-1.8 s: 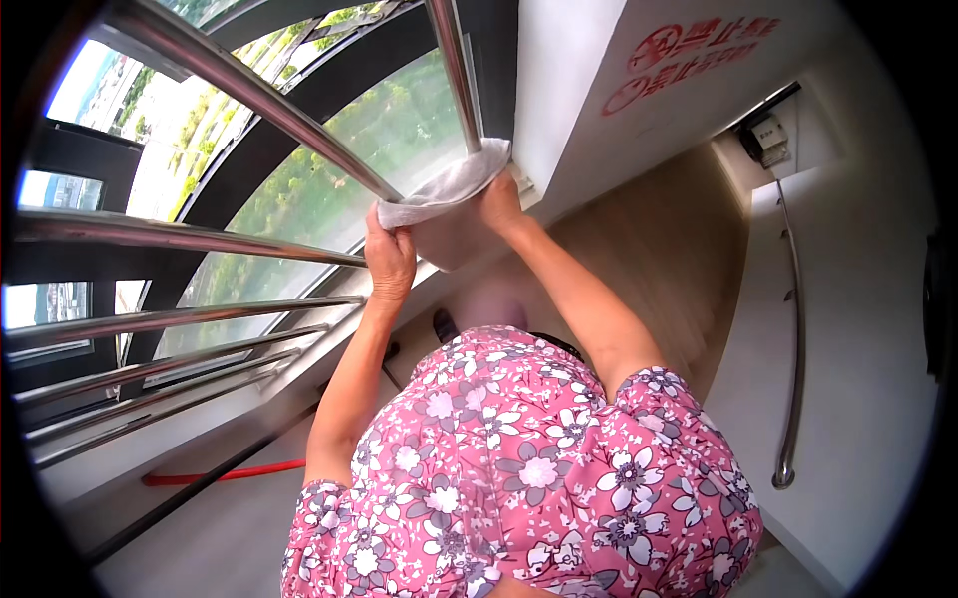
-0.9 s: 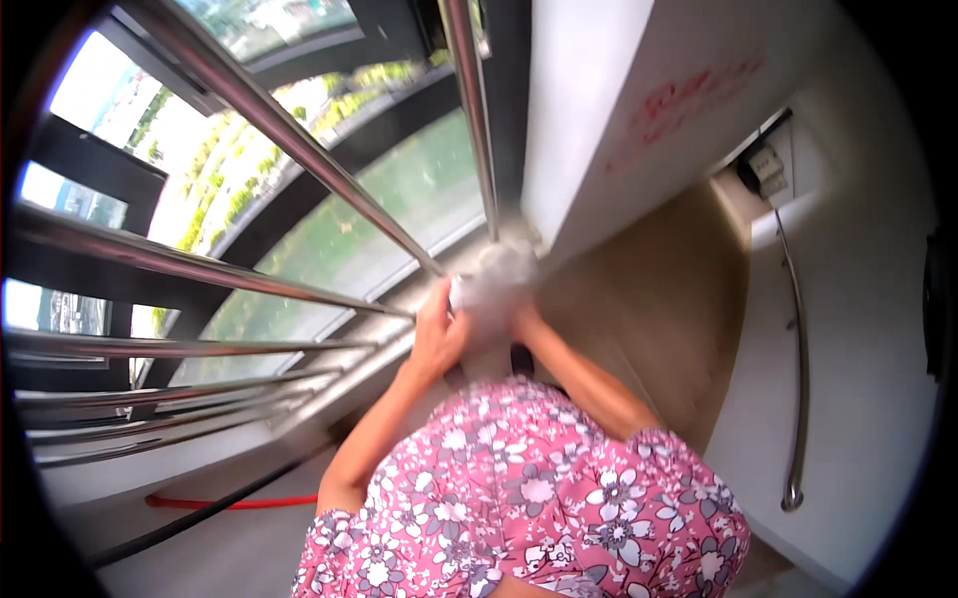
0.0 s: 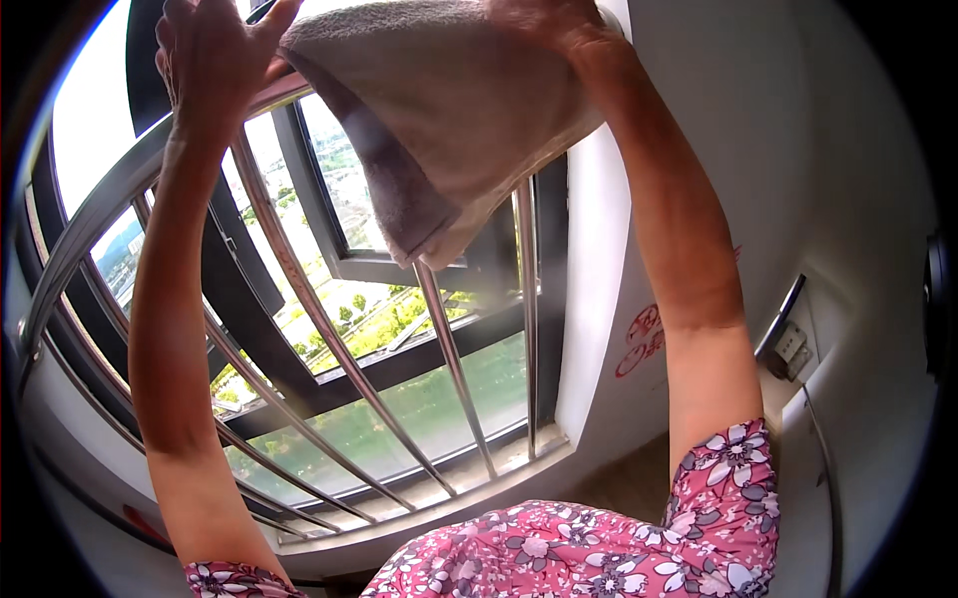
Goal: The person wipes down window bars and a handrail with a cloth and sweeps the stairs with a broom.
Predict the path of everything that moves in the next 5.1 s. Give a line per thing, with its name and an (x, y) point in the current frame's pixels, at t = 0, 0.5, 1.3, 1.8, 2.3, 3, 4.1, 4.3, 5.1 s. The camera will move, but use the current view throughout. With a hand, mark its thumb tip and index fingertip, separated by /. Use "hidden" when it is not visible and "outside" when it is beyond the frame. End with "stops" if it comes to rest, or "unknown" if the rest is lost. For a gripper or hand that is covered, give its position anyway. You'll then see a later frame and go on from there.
light grey cloth: (442, 105) (227, 165) (126, 198) (166, 149) (369, 47) (515, 72) (359, 356) (363, 377) (348, 377)
left hand: outside (145, 108)/(136, 98) (94, 182)/(80, 153) (139, 130)/(130, 102) (329, 7)/outside (547, 9)/outside (356, 382)/(352, 349) (353, 394)/(354, 363) (371, 431)/(379, 380)
right hand: outside (225, 17)/outside (119, 142)/(135, 122) (146, 123)/(160, 105) outside (595, 19)/outside (369, 377)/(392, 340) (388, 399)/(414, 369) (355, 404)/(392, 360)

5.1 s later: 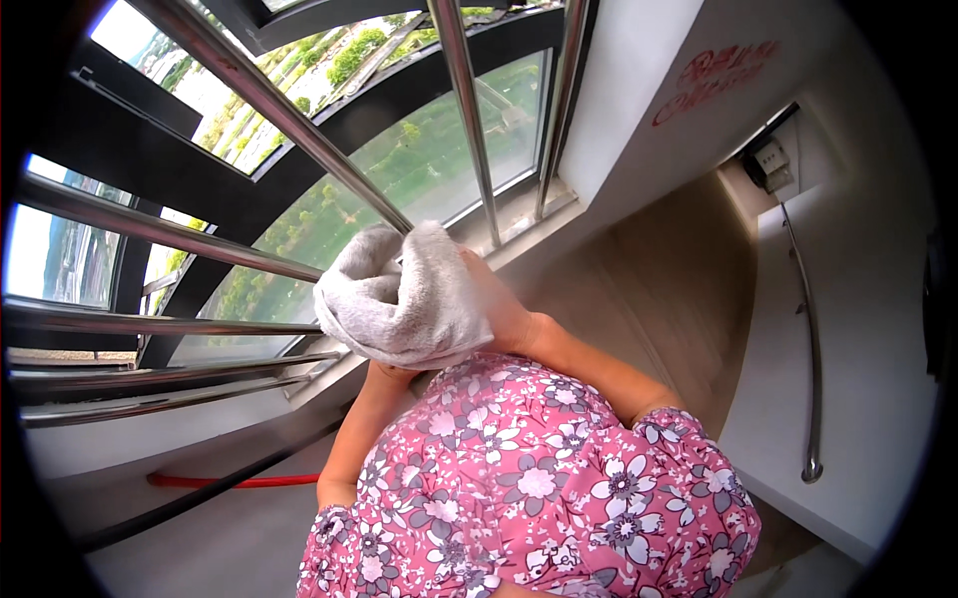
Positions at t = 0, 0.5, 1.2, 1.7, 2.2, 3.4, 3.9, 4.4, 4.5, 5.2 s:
light grey cloth: (401, 299) (451, 289) (470, 272) (462, 142) (532, 127) (589, 123) (536, 233) (620, 171) (651, 151) (608, 127)
left hand: (451, 319)/(432, 281) (464, 320)/(462, 295) (348, 317)/(350, 309) (286, 220)/(303, 208) (323, 246)/(355, 239) (411, 347)/(420, 315) (314, 307)/(339, 292) (261, 302)/(295, 290) (261, 301)/(294, 291) (248, 311)/(279, 292)
right hand: (428, 315)/(423, 252) (437, 312)/(429, 268) (464, 272)/(469, 242) (455, 153)/(468, 116) (493, 138)/(517, 94) (579, 153)/(565, 118) (540, 243)/(539, 211) (654, 179)/(636, 153) (680, 158)/(665, 130) (600, 104)/(598, 91)

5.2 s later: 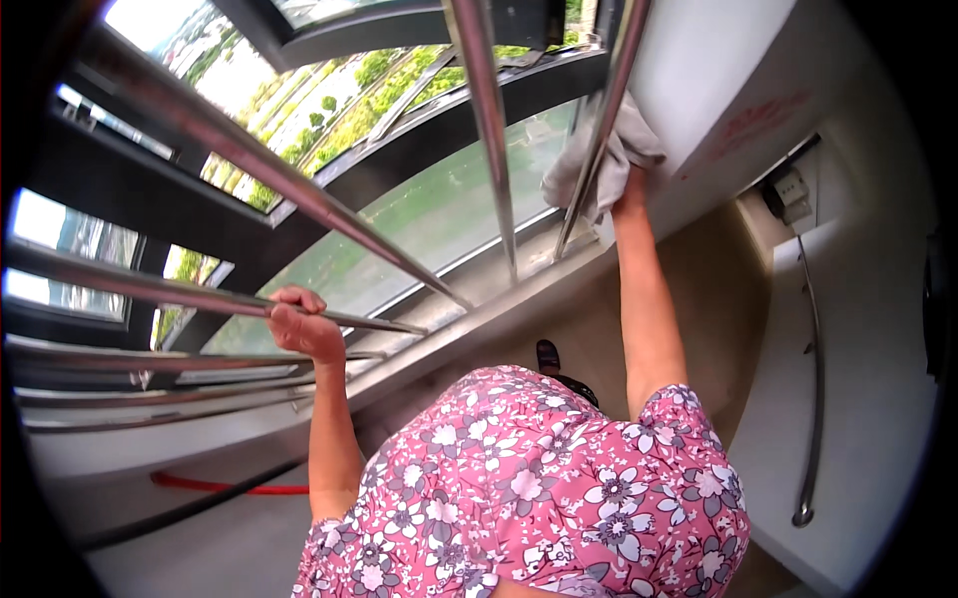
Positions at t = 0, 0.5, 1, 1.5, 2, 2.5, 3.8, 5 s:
light grey cloth: (602, 157) (517, 249) (531, 154) (445, 205) (422, 204) (344, 242) (312, 253) (279, 254)
left hand: (268, 312)/(295, 298) (272, 290)/(297, 284) (319, 313)/(317, 288) (313, 279)/(321, 265) (384, 246)/(395, 232) (271, 233)/(278, 228) (297, 343)/(282, 306) (228, 261)/(231, 256)
right hand: (595, 135)/(594, 123) (481, 235)/(489, 222) (536, 145)/(547, 107) (425, 215)/(424, 161) (405, 213)/(397, 173) (447, 216)/(428, 200) (388, 214)/(338, 215) (319, 316)/(306, 277)

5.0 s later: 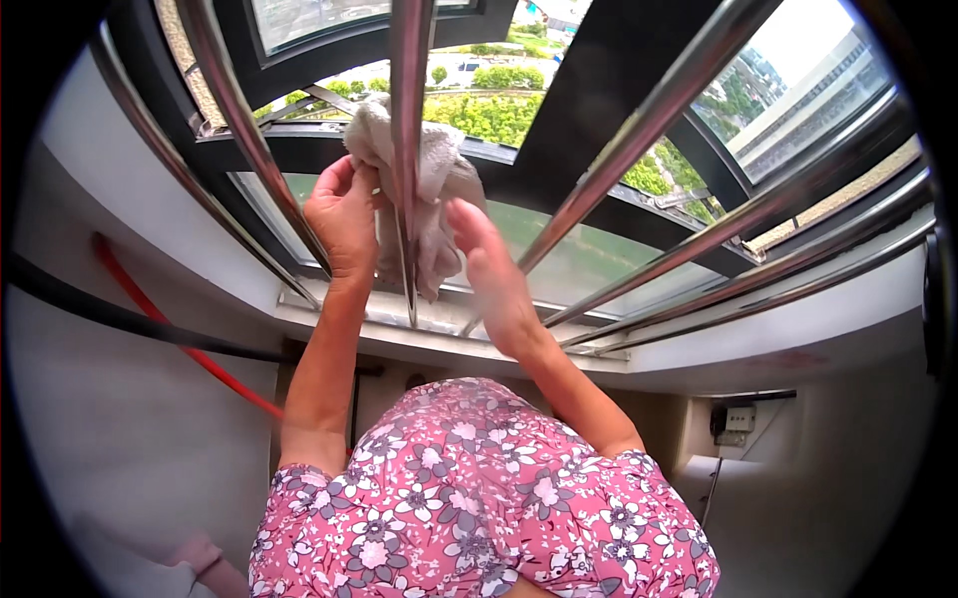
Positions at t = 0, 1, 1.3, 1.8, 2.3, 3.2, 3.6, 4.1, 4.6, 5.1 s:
light grey cloth: (419, 179) (380, 136) (419, 162) (372, 161) (353, 172) (282, 187) (316, 193) (347, 210) (232, 235) (223, 188)
left hand: (363, 156)/(363, 154) (437, 228)/(380, 165) (298, 269)/(298, 237) (374, 182)/(360, 154) (323, 172)/(316, 171) (229, 135)/(240, 124) (250, 132)/(255, 125) (337, 170)/(339, 170) (138, 171)/(144, 154) (179, 157)/(187, 142)
right hand: (478, 255)/(456, 214) (419, 144)/(387, 128) (461, 157)/(438, 128) (448, 142)/(421, 162) (535, 195)/(482, 171) (465, 371)/(445, 347) (440, 380)/(424, 362) (444, 395)/(430, 374) (450, 387)/(435, 370) (464, 369)/(450, 354)

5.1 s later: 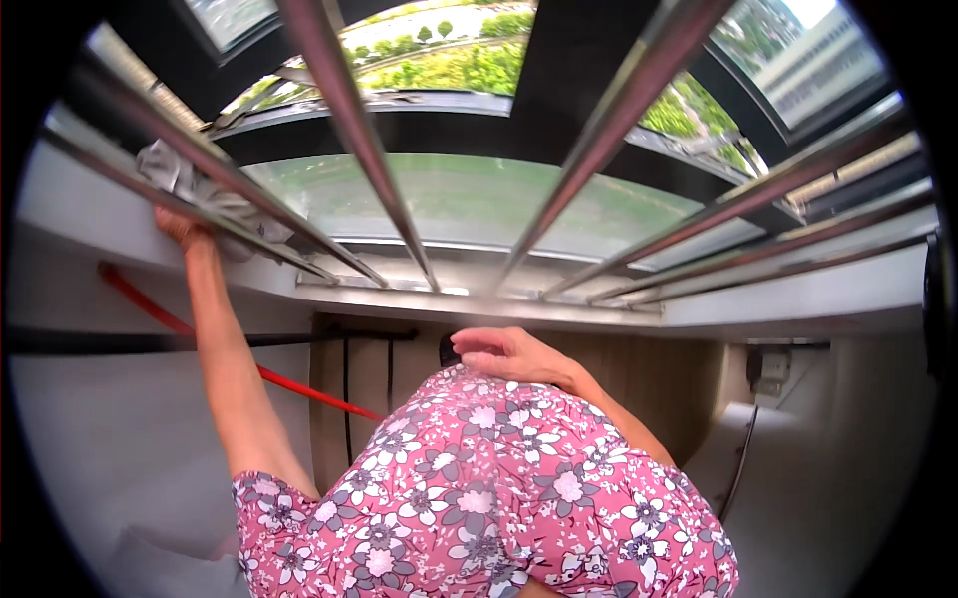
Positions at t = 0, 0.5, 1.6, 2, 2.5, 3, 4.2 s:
light grey cloth: (210, 202) (369, 327) (619, 194) (619, 203) (602, 228) (589, 218) (598, 181)
left hand: (160, 184)/(166, 167) (307, 308)/(343, 271) (498, 141)/(479, 119) (502, 153)/(490, 142) (490, 173)/(480, 164) (471, 164)/(464, 162) (480, 148)/(477, 148)
right hand: (469, 360)/(457, 341) (508, 324)/(498, 306) (600, 173)/(609, 166) (588, 195)/(607, 183) (577, 219)/(588, 202) (566, 214)/(573, 191) (570, 188)/(566, 169)

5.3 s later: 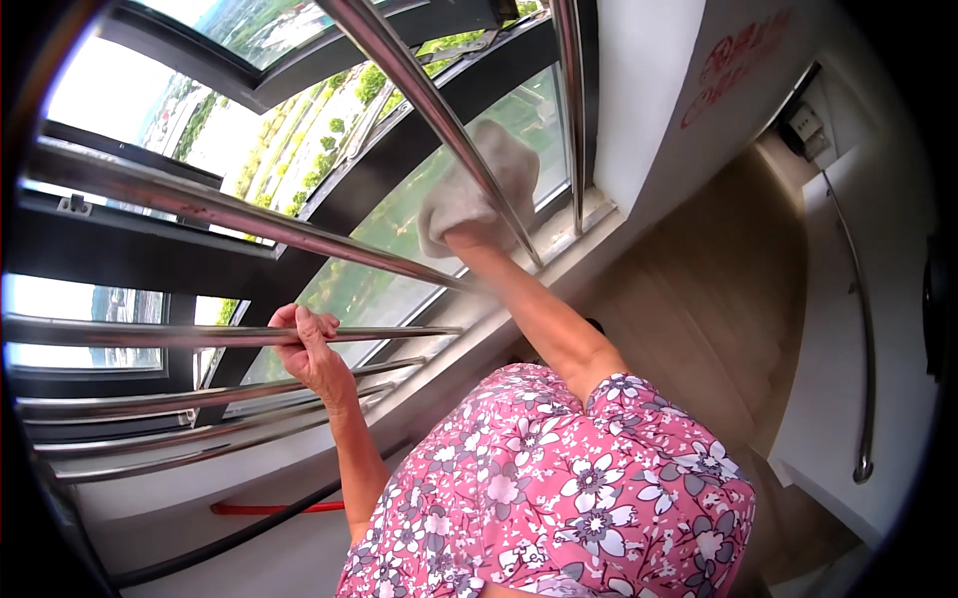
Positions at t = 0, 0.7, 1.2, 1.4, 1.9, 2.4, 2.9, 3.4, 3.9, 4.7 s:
light grey cloth: (482, 187) (472, 271) (615, 289) (534, 221) (482, 134) (526, 245) (407, 354) (332, 380) (300, 354) (273, 358)
left hand: (301, 308)/(299, 307) (278, 328)/(278, 327) (260, 362)/(266, 365) (258, 376)/(265, 378) (258, 372)/(261, 374) (257, 360)/(245, 357) (332, 395)/(310, 373) (343, 403)/(308, 384) (310, 360)/(277, 350) (277, 366)/(258, 364)
right hand: (445, 205)/(454, 209) (457, 279)/(461, 272) (597, 259)/(601, 257) (538, 188)/(544, 181) (503, 103)/(498, 83) (541, 216)/(541, 200) (434, 337)/(419, 323) (378, 383)/(351, 359) (389, 342)/(376, 317) (413, 340)/(405, 324)

